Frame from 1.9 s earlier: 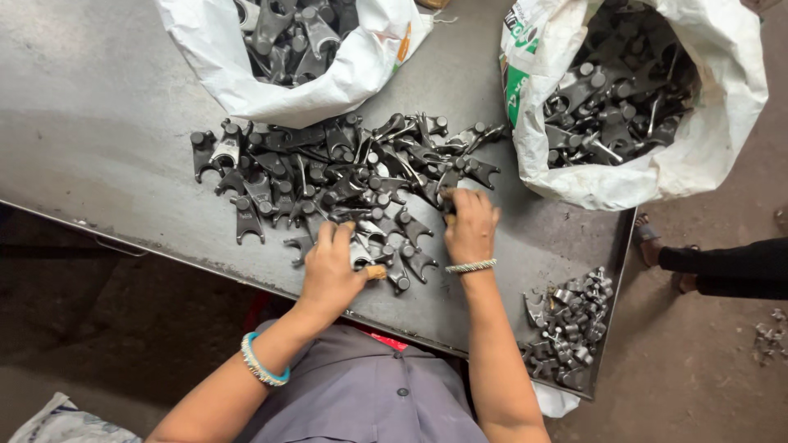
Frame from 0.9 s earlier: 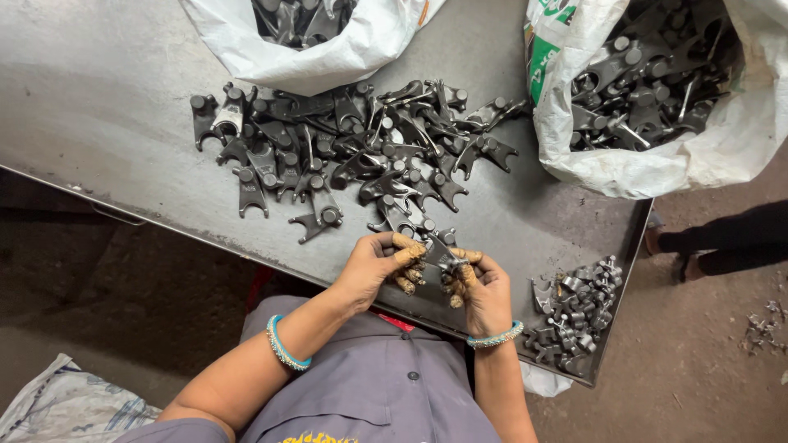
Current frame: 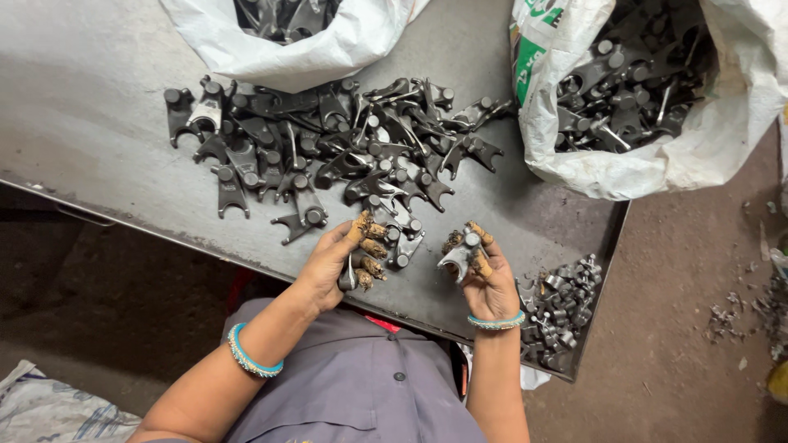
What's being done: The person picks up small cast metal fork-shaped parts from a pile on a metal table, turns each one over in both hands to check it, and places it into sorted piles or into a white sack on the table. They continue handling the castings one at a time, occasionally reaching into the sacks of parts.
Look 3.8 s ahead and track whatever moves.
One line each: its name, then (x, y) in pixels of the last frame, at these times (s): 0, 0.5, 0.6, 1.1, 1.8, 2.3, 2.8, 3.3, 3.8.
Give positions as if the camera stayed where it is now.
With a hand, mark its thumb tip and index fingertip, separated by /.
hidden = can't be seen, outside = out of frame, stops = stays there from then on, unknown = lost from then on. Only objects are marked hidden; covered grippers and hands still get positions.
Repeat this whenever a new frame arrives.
dark metal fork casting: (461, 256) (417, 252) (419, 241) (436, 239) (355, 256) (385, 278) hidden hidden hidden
grey metal fork casting: (406, 246) (406, 246) (406, 246) (406, 246) (414, 267) (475, 264) (381, 266) (367, 261) hidden
grey metal fork casting: hidden hidden hidden hidden (406, 220) (406, 220) (417, 220) (480, 245) (365, 253)
dark metal fork casting: hidden hidden hidden hidden (402, 235) (402, 235) (402, 235) (402, 235) (425, 247)
left hand: (359, 225)/(373, 226) (376, 236)/(386, 231) (372, 237)/(382, 231) (365, 233)/(379, 233) (353, 242)/(352, 211) (388, 263)/(385, 233) (362, 227)/(382, 228) (355, 232)/(374, 223) (350, 225)/(386, 227)
right hand: (475, 254)/(475, 230) (435, 251)/(427, 221) (439, 249)/(435, 218) (455, 253)/(459, 222) (400, 263)/(428, 247) (491, 279)/(483, 265) (414, 228)/(421, 204) (495, 256)/(491, 240) (415, 249)/(422, 231)

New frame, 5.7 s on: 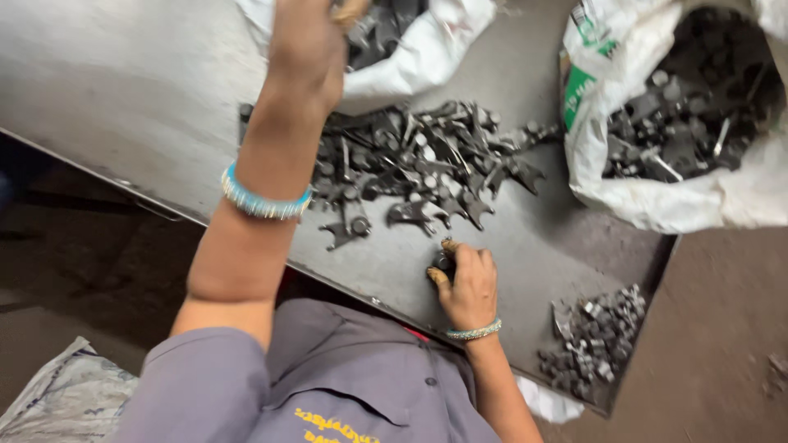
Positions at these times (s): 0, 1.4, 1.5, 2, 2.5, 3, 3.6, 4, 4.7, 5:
grey metal fork casting: (443, 262) (464, 287) (461, 288) (384, 222) (371, 225) (359, 229) (311, 232) (368, 233) (418, 259) (375, 235)
dark metal fork casting: hidden (475, 210) (475, 210) (471, 205) (504, 274) (691, 432) hidden hidden hidden hidden
dark metal fork casting: hidden hidden hidden hidden hidden (424, 231) (424, 231) (440, 253) (471, 278) (413, 253)
dark metal fork casting: hidden hidden hidden hidden hidden hidden hidden (387, 216) (387, 216) (427, 236)
right hand: (432, 272)/(446, 248) (481, 288)/(481, 268) (481, 287)/(475, 265) (462, 218)/(473, 187) (491, 280)/(512, 264) (666, 409)/(705, 410) (468, 256)/(484, 229) (438, 263)/(443, 238) (485, 271)/(478, 255) (448, 264)/(461, 245)

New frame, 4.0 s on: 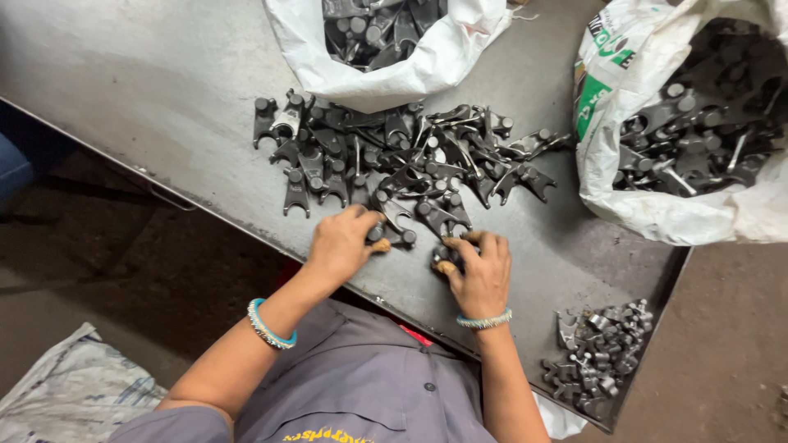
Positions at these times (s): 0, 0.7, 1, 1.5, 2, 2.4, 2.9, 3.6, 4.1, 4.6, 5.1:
grey metal fork casting: (374, 233) (423, 261) (382, 235) (369, 229) hidden hidden hidden hidden hidden hidden hidden
dark metal fork casting: (446, 256) (475, 282) (419, 254) (388, 241) hidden hidden hidden hidden hidden hidden hidden
dark metal fork casting: (392, 212) (392, 212) (431, 236) (491, 273) (416, 265) (377, 236) (384, 243) hidden hidden hidden hidden
shiny metal fork casting: hidden hidden hidden (409, 231) (425, 249) (437, 263) (436, 277) (411, 271) (350, 236) (371, 251) (399, 275)
dark metal fork casting: (435, 218) (435, 218) (435, 218) (435, 218) (435, 218) (435, 218) (435, 218) (435, 218) (428, 271) (461, 266) (424, 258)
left hand: (386, 247)/(380, 219) (439, 256)/(449, 254) (401, 225)/(412, 226) (404, 238)/(401, 215) (400, 229)/(428, 242) (365, 208)/(385, 213) (376, 220)/(384, 215) (403, 235)/(434, 247) (340, 206)/(378, 210) (368, 220)/(400, 223) (409, 245)/(430, 248)
right hand: (443, 266)/(449, 241) (490, 276)/(483, 260) (453, 267)/(467, 249) (503, 290)/(500, 274) (462, 273)/(466, 260) (443, 262)/(459, 250) (432, 289)/(438, 265) (454, 241)/(459, 224) (430, 265)/(456, 255) (466, 274)/(465, 260) (441, 254)/(463, 234)

